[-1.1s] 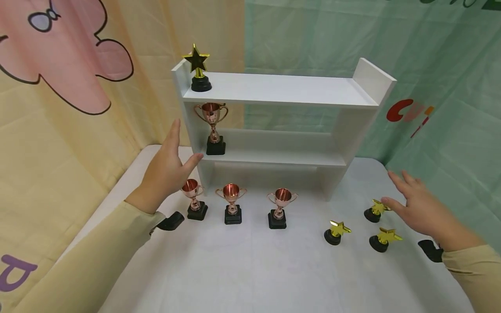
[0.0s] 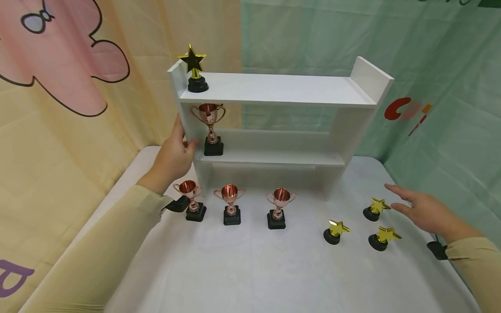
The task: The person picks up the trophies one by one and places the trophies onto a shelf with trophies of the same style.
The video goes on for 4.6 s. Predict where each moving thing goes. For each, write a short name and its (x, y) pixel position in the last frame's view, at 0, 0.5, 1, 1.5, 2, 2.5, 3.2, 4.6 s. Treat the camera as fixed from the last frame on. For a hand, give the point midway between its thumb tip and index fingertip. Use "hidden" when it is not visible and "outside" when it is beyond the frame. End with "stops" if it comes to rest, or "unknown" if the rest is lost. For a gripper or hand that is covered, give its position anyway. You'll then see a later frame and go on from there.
gold star trophy with black base: (375, 209) (375, 209) (375, 209) (375, 209) (375, 209) (374, 212) (374, 213) (359, 186)
right hand: (389, 196) (386, 199) (383, 201) (381, 203) (381, 205) (378, 207) (378, 207) (364, 178)

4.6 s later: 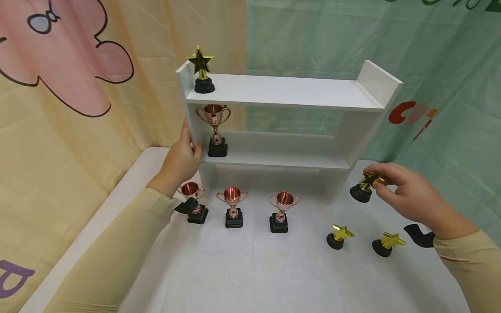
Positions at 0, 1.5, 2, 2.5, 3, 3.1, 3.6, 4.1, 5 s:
gold star trophy with black base: (365, 187) (303, 103) (284, 84) (258, 79) (245, 79) (243, 79) (240, 79) stops
right hand: (370, 179) (304, 89) (284, 68) (255, 64) (240, 60) (239, 60) (236, 57) (236, 60) (237, 63)

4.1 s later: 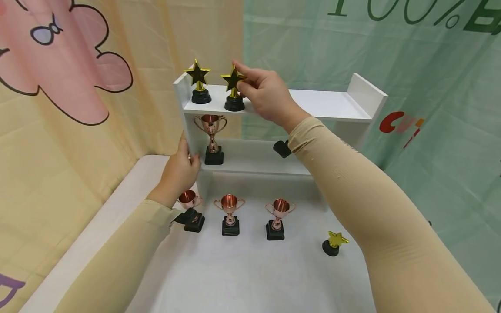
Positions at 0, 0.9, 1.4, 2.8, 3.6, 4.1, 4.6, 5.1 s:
right hand: (232, 72) (233, 75) (233, 75) (240, 66) (246, 105) (244, 134) (250, 163) (267, 179)

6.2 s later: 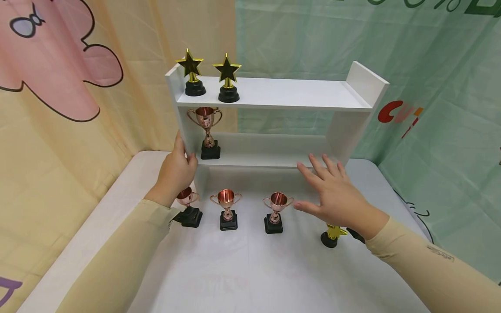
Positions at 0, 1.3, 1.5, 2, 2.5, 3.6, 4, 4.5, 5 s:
right hand: (296, 186) (347, 202) (352, 206) (366, 221) (371, 230) (376, 237) stops

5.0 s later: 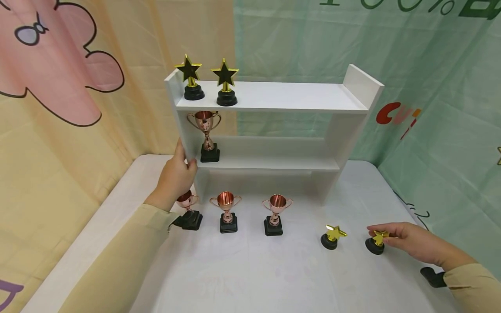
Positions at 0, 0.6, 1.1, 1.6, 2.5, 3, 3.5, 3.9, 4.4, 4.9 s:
gold star trophy with black base: (377, 242) (378, 241) (378, 231) (373, 223) (354, 195) (341, 180) (331, 165) (325, 156) (316, 141) (307, 120)
right hand: (375, 237) (375, 235) (375, 226) (372, 216) (355, 187) (342, 170) (332, 156) (326, 144) (316, 123) (306, 102)

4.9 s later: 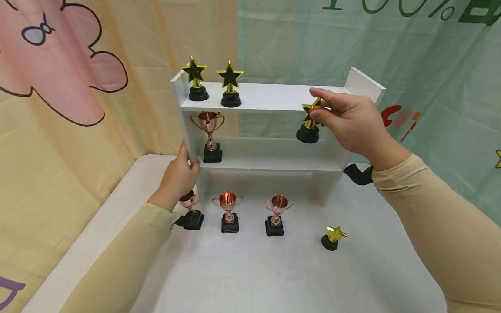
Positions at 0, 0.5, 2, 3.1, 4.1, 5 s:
gold star trophy with black base: (311, 122) (302, 103) (265, 89) stops
right hand: (309, 104) (300, 82) (259, 66) stops

